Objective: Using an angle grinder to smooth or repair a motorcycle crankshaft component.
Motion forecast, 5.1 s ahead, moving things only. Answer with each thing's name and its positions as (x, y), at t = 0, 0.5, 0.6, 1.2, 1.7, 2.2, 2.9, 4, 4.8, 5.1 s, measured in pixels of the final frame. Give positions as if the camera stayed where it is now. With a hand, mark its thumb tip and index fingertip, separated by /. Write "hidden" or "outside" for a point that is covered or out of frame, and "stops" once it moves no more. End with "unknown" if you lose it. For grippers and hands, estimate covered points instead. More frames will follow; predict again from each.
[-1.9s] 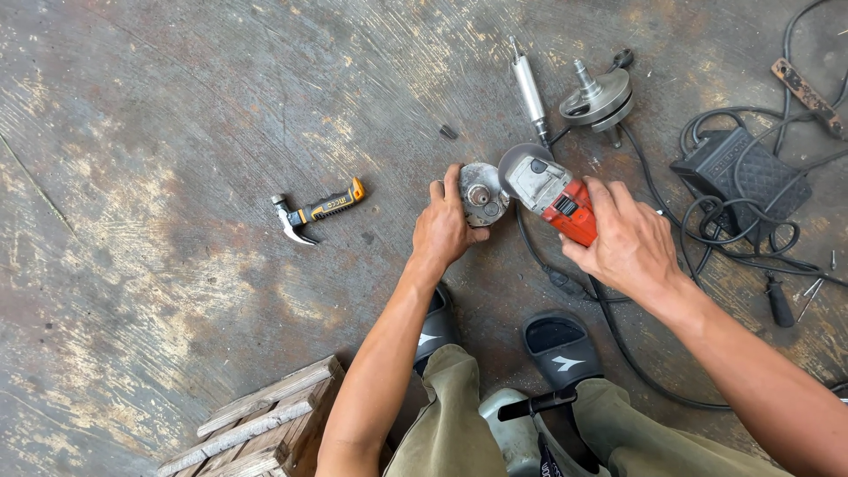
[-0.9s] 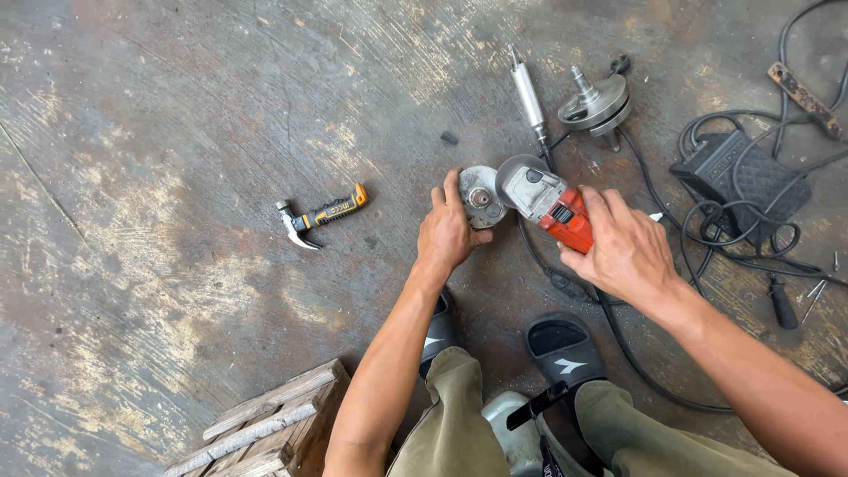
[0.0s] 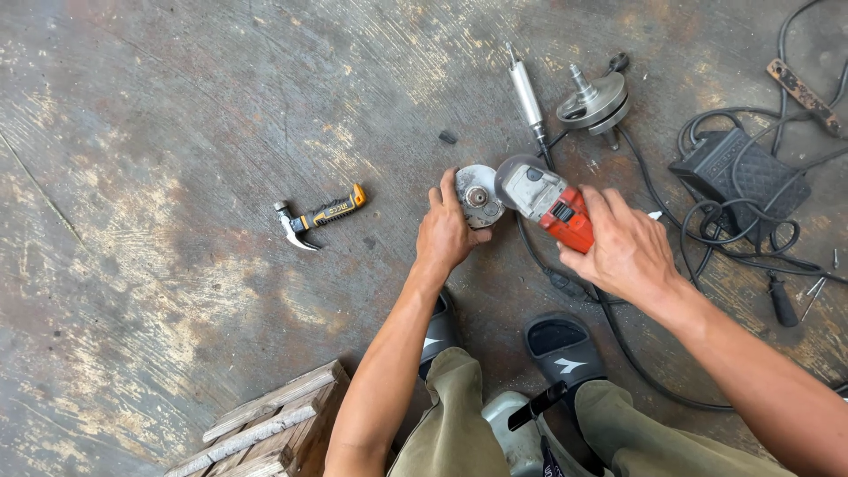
red angle grinder: (574, 223) (575, 222) (574, 223) (575, 219) (587, 212) (576, 216) (577, 215) (577, 217) (570, 217) (572, 213)
right hand: (564, 245)/(583, 189) (566, 247)/(584, 186) (568, 246)/(585, 187) (567, 243)/(585, 182) (578, 233)/(601, 170) (563, 237)/(587, 178) (570, 238)/(589, 177) (572, 242)/(588, 178) (568, 239)/(582, 176) (563, 234)/(585, 174)

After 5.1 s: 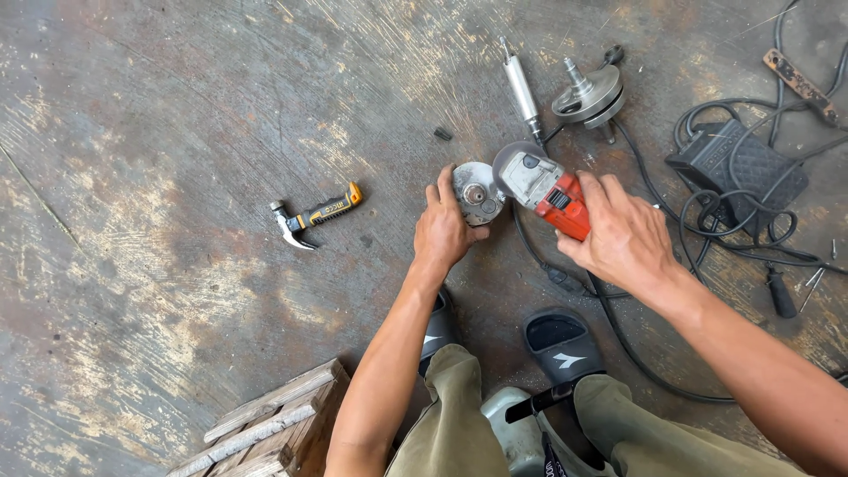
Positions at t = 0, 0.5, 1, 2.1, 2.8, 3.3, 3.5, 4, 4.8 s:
red angle grinder: (570, 212) (586, 206) (577, 211) (580, 215) (573, 221) (588, 216) (586, 225) (585, 232) (609, 222)
right hand: (561, 233)/(583, 173) (576, 229)/(599, 163) (572, 234)/(589, 172) (571, 237)/(592, 178) (566, 245)/(583, 183) (578, 238)/(602, 178) (574, 250)/(599, 191) (572, 257)/(595, 193) (586, 242)/(634, 199)

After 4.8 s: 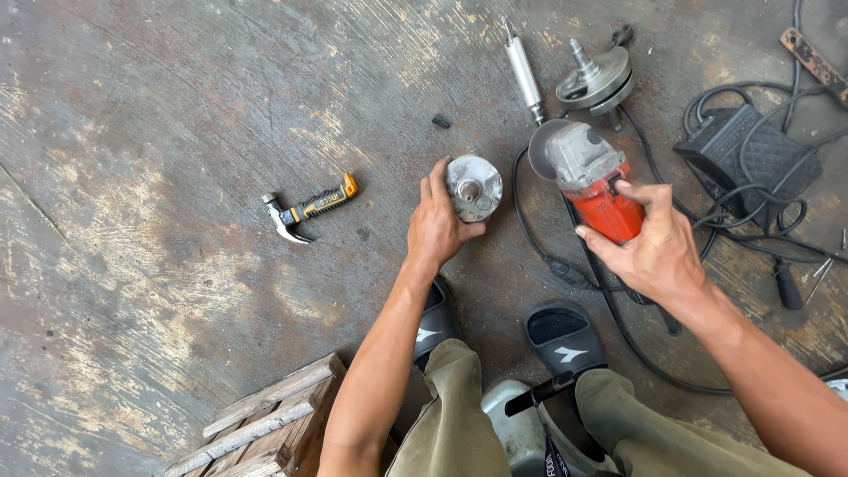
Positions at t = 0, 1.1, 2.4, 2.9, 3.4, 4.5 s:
red angle grinder: (611, 213) (563, 228) (536, 220) (532, 252) stops
steel motorcycle crankshaft: (472, 189) (418, 235) (424, 227) (444, 236) (442, 234) (480, 271)
left hand: (479, 231)/(444, 159) (462, 260)/(378, 214) (455, 265)/(378, 190) (458, 282)/(405, 193) (459, 292)/(403, 198) (493, 326)/(444, 220)
right hand: (588, 234)/(637, 189) (566, 225)/(555, 206) (540, 231)/(545, 182) (533, 212)/(528, 168) (564, 217)/(552, 197) (503, 256)/(516, 259)

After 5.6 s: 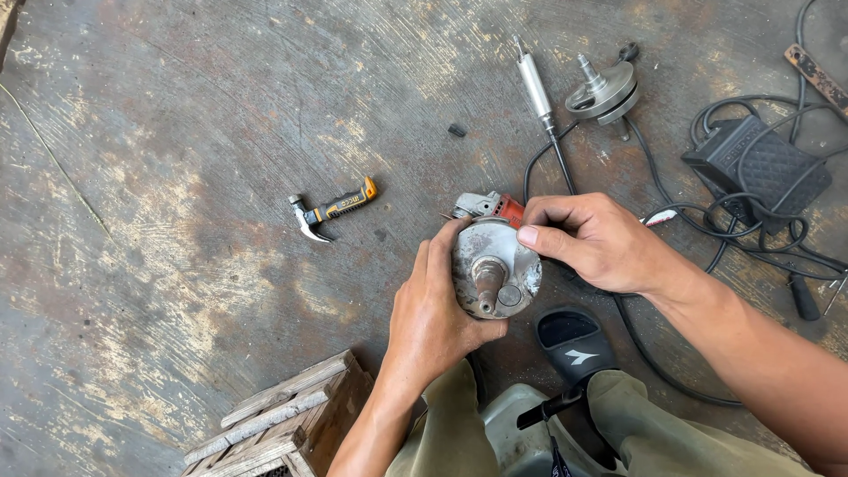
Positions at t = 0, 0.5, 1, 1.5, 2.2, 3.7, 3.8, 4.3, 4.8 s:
left hand: (499, 325)/(462, 217) (505, 326)/(462, 218) (512, 322)/(457, 219) (520, 325)/(457, 227) (511, 341)/(483, 227) (514, 332)/(491, 224) (514, 335)/(494, 225) (514, 333)/(499, 230) (512, 330)/(508, 235)
right hand: (530, 238)/(535, 260) (529, 238)/(534, 261) (540, 247)/(530, 256) (547, 255)/(529, 257) (539, 293)/(537, 272) (541, 292)/(542, 261) (539, 292)/(541, 260) (534, 292)/(543, 264) (540, 286)/(544, 246)

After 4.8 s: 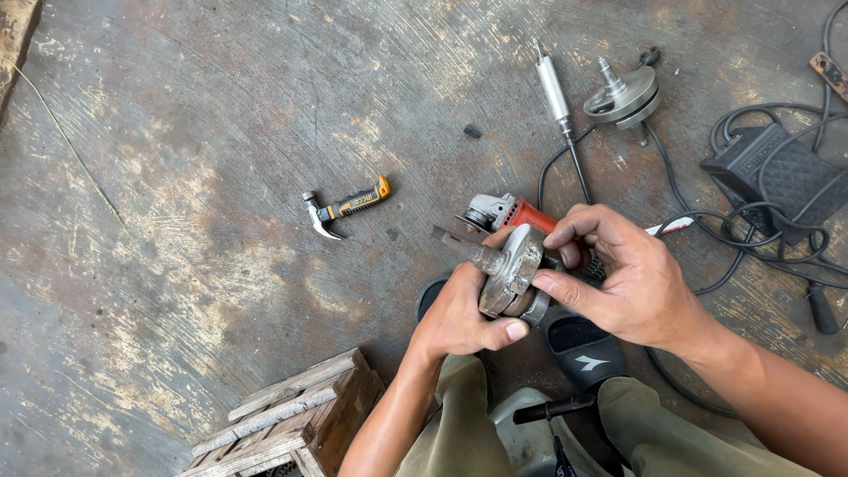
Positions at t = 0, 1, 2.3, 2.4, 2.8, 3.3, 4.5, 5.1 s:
steel motorcycle crankshaft: (514, 274) (514, 275) (525, 280) (525, 282) (531, 289) (524, 289) (520, 296) (521, 299)
left hand: (519, 332)/(517, 235) (530, 335)/(497, 228) (533, 330)/(521, 270) (530, 330)/(521, 279) (504, 308)/(546, 317) (463, 292)/(536, 311) (440, 353)/(489, 369) (464, 298)/(527, 323)
right hand: (548, 288)/(554, 248) (558, 282)/(537, 245) (559, 272)/(536, 234) (559, 272)/(540, 238) (543, 260)/(537, 241) (552, 242)/(531, 238) (558, 259)/(533, 248) (564, 273)/(540, 256)

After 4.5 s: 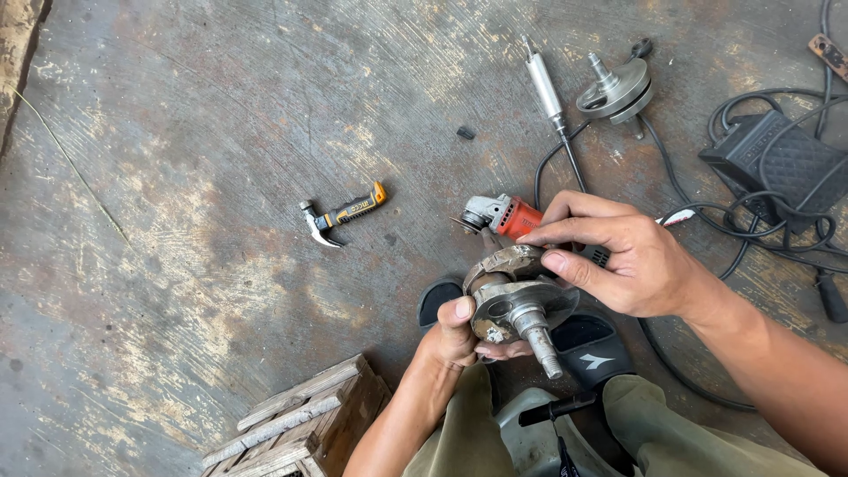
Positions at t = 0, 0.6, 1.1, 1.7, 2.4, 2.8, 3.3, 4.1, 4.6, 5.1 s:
steel motorcycle crankshaft: (518, 294) (516, 299) (517, 294) (524, 294) (526, 303) (531, 302) (516, 283) (513, 279) (512, 268) (511, 267)
left hand: (443, 353)/(494, 368) (460, 299)/(526, 321) (459, 299)/(525, 323) (474, 307)/(542, 284) (476, 321)/(536, 284) (523, 352)/(530, 269) (535, 339)/(503, 224) (537, 332)/(498, 225) (528, 309)/(480, 211) (521, 306)/(479, 213)
right hand: (548, 258)/(524, 248) (556, 271)/(531, 255) (556, 269)/(536, 254) (551, 275)/(545, 254) (561, 296)/(547, 270) (572, 301)/(557, 271) (565, 287)/(549, 267) (563, 287)/(553, 272) (564, 276)/(554, 262) (562, 275)/(552, 258)

